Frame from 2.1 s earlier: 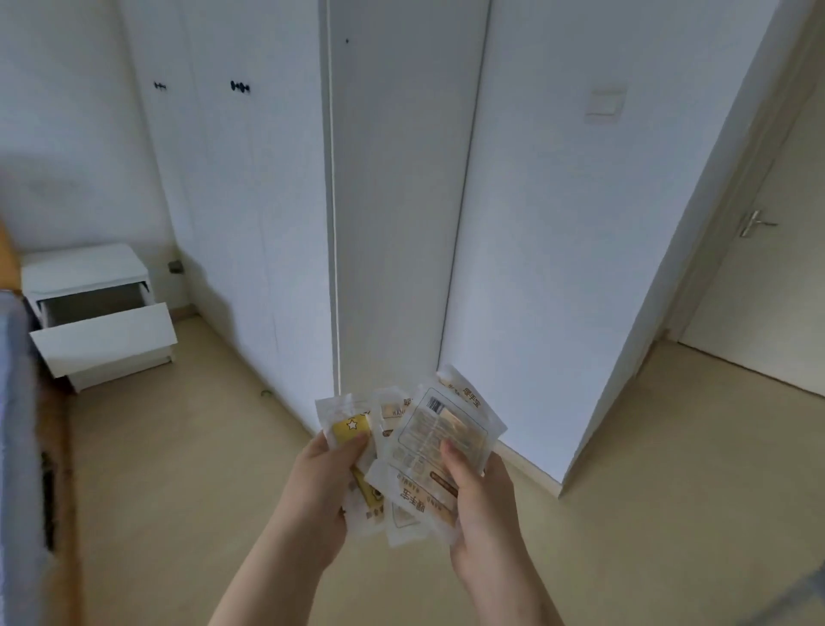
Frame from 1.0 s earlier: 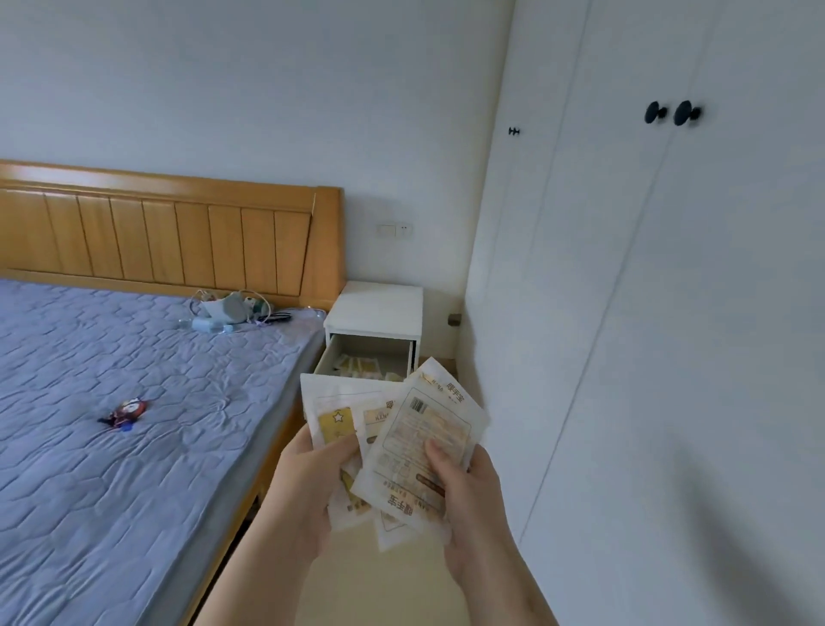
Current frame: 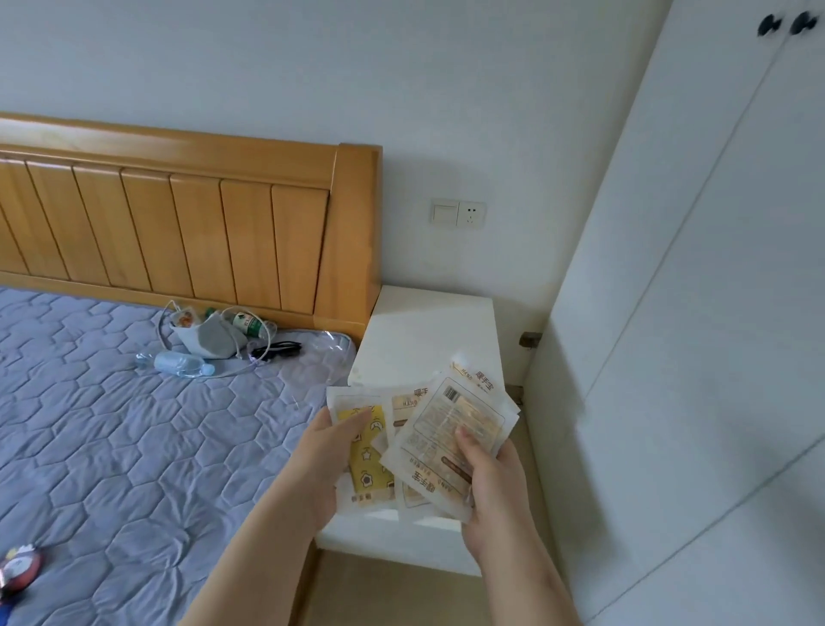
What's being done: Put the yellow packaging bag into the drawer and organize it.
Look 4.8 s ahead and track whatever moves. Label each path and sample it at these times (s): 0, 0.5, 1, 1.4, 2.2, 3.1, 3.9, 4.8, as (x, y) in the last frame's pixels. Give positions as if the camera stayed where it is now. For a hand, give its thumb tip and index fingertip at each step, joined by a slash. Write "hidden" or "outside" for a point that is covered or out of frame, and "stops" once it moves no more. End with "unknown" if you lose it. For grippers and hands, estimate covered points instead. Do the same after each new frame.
stack of yellow and white packets: (419, 441) (448, 321) (409, 305) (439, 329) (436, 312) (431, 311) (441, 381) (427, 421)
left hand: (370, 414)/(373, 404) (403, 324)/(405, 325) (405, 296)/(417, 304) (429, 319)/(427, 311) (424, 302)/(419, 291) (419, 304)/(408, 290) (438, 363)/(432, 359) (417, 405)/(410, 406)
right hand: (451, 429)/(457, 417) (462, 306)/(470, 295) (415, 299)/(420, 290) (464, 308)/(465, 301) (455, 299)/(451, 301) (440, 297)/(440, 295) (445, 370)/(456, 358) (430, 414)/(431, 404)

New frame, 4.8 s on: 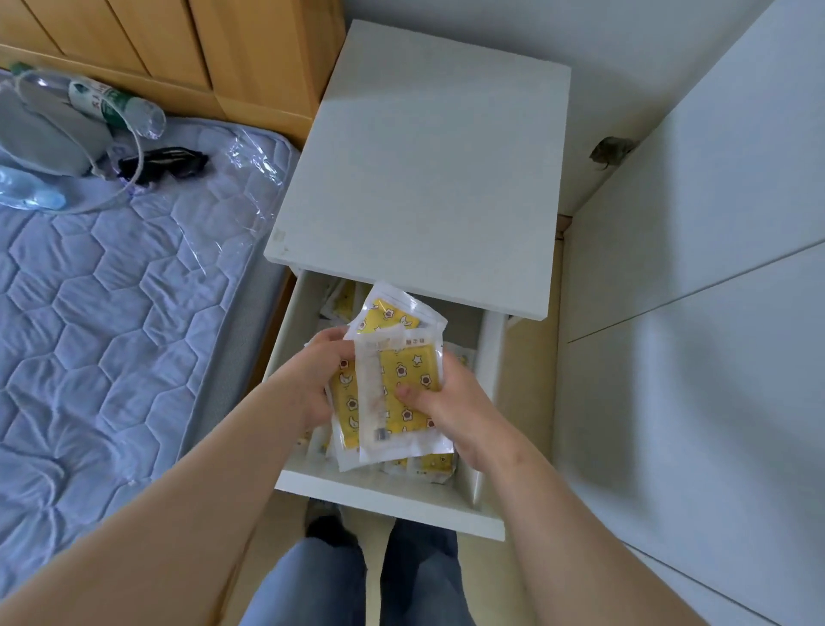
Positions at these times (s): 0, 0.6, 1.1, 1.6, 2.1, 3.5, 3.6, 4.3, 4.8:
stack of yellow and white packets: (389, 383) (382, 349) (374, 289) (376, 287) (377, 291) (428, 297) (430, 298) (419, 297) (430, 305)
left hand: (374, 347)/(368, 332) (369, 319)/(370, 319) (355, 283)/(346, 273) (358, 282)/(346, 269) (356, 287)/(346, 272) (429, 279)/(423, 277) (437, 280)/(432, 276) (393, 268)/(399, 260) (421, 296)/(411, 258)
right hand: (392, 385)/(399, 352) (389, 357)/(395, 343) (425, 289)/(430, 287) (417, 300)/(420, 299) (428, 308)/(432, 305) (467, 285)/(459, 276) (465, 286)/(461, 274) (460, 305)/(467, 289) (452, 319)/(464, 291)

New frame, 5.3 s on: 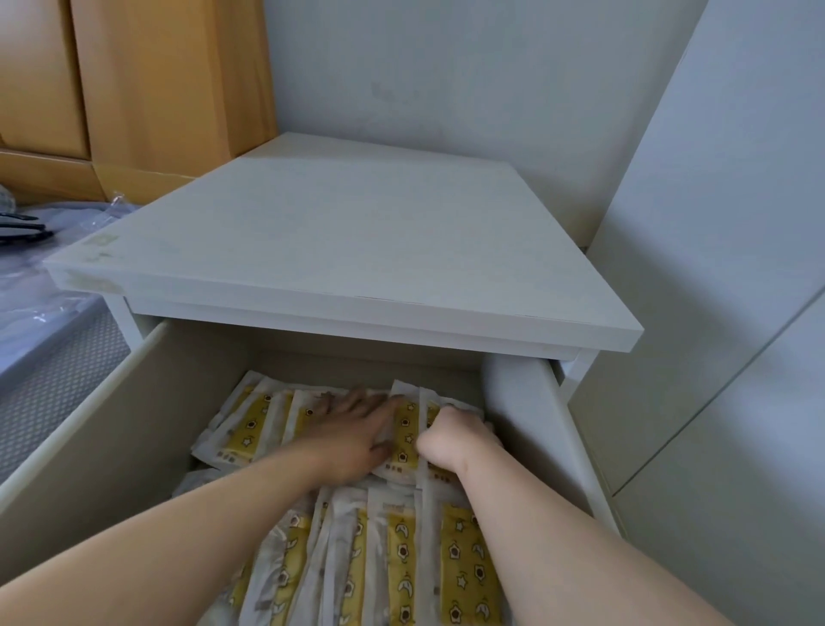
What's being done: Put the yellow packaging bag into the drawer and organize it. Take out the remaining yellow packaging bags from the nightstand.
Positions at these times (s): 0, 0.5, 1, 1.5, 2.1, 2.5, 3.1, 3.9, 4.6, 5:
stack of yellow and white packets: (407, 432) (398, 434) (357, 424) (355, 421) (370, 421) (370, 421) (370, 421) hidden hidden hidden
left hand: (398, 437)/(405, 386) (377, 421)/(376, 388) (318, 407)/(320, 378) (301, 387)/(307, 363) (332, 427)/(327, 410) (604, 459)/(506, 418) unknown
right hand: (429, 433)/(433, 427) (380, 447)/(408, 398) (336, 453)/(372, 391) (342, 442)/(382, 388) (403, 433)/(422, 417) unknown

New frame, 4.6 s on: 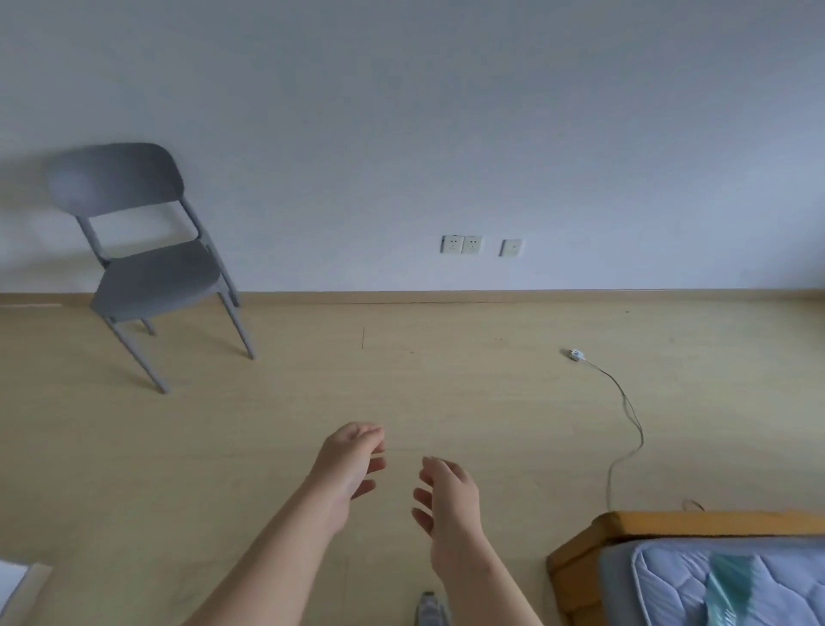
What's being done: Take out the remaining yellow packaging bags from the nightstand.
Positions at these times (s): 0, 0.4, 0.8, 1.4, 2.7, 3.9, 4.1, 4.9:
left hand: (377, 427)/(386, 431) (480, 252)/(484, 254) (534, 196)/(537, 200) (643, 163)/(645, 165) outside outside outside outside
right hand: (424, 462)/(419, 463) (508, 273)/(507, 270) (554, 219)/(553, 216) (657, 178)/(654, 180) outside outside outside outside

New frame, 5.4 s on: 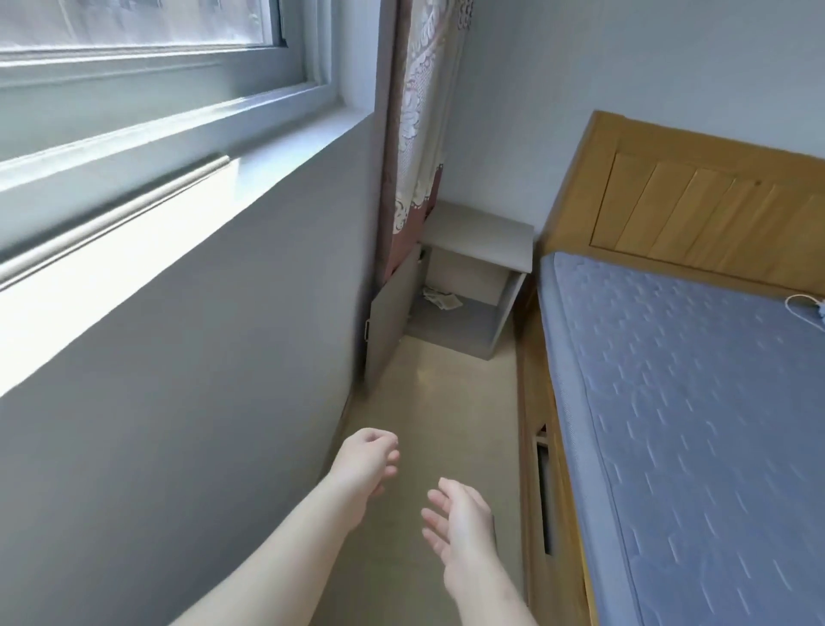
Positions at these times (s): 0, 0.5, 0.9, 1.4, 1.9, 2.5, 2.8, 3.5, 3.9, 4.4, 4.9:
bunch of yellow patterned packets: (442, 299) (442, 299) (442, 299) (442, 299) (442, 299) (442, 299) (436, 298) (436, 313) (436, 337) (427, 355) (429, 357)
left hand: (390, 437)/(400, 439) (464, 298)/(469, 300) (461, 266)/(466, 264) (447, 259)/(449, 259) (429, 319)/(431, 318) (429, 320)/(424, 311) (431, 323)/(423, 315) (428, 322)/(418, 314) (421, 328)/(408, 331) (415, 355)/(414, 355) (429, 367)/(414, 348)
right hand: (441, 486)/(437, 485) (507, 323)/(506, 319) (502, 279)/(499, 278) (475, 267)/(472, 268) (451, 324)/(452, 321) (446, 313)/(447, 313) (432, 298)/(435, 288) (427, 317)/(428, 306) (430, 344)/(426, 330) (433, 352)/(430, 353) (430, 350)/(441, 345)

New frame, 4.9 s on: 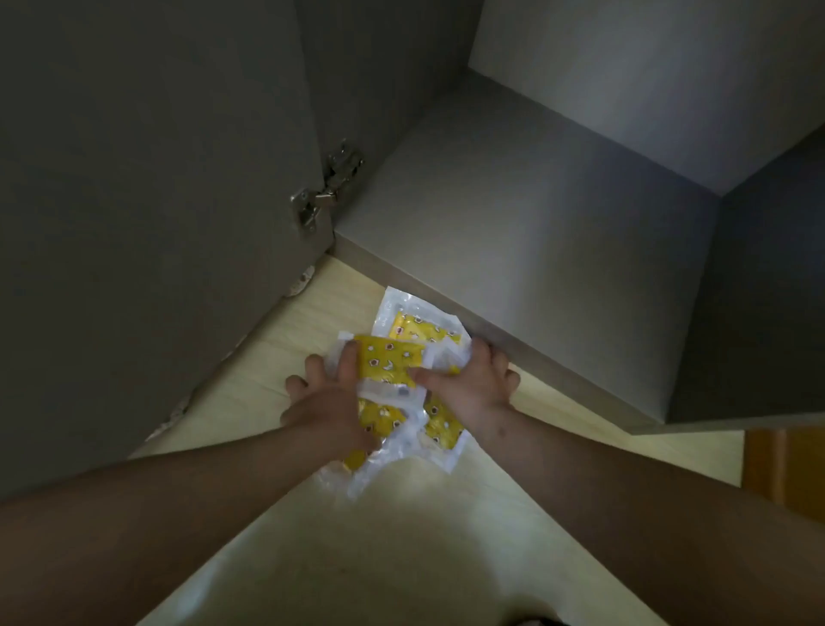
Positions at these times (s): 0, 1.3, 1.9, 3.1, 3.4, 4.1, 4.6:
bunch of yellow patterned packets: (400, 383) (399, 378) (392, 340) (379, 382) (375, 363) (383, 348) (396, 373)
left hand: (384, 438)/(351, 336) (385, 397)/(381, 376) (347, 299)/(365, 301) (364, 363)/(379, 329) (362, 345)/(367, 316) (366, 332)/(372, 312) (388, 365)/(383, 338)
right hand: (408, 366)/(464, 334) (416, 346)/(419, 354) (423, 364)/(429, 362) (388, 385)/(401, 381) (396, 359)/(407, 360) (404, 333)/(414, 311) (418, 337)/(429, 326)

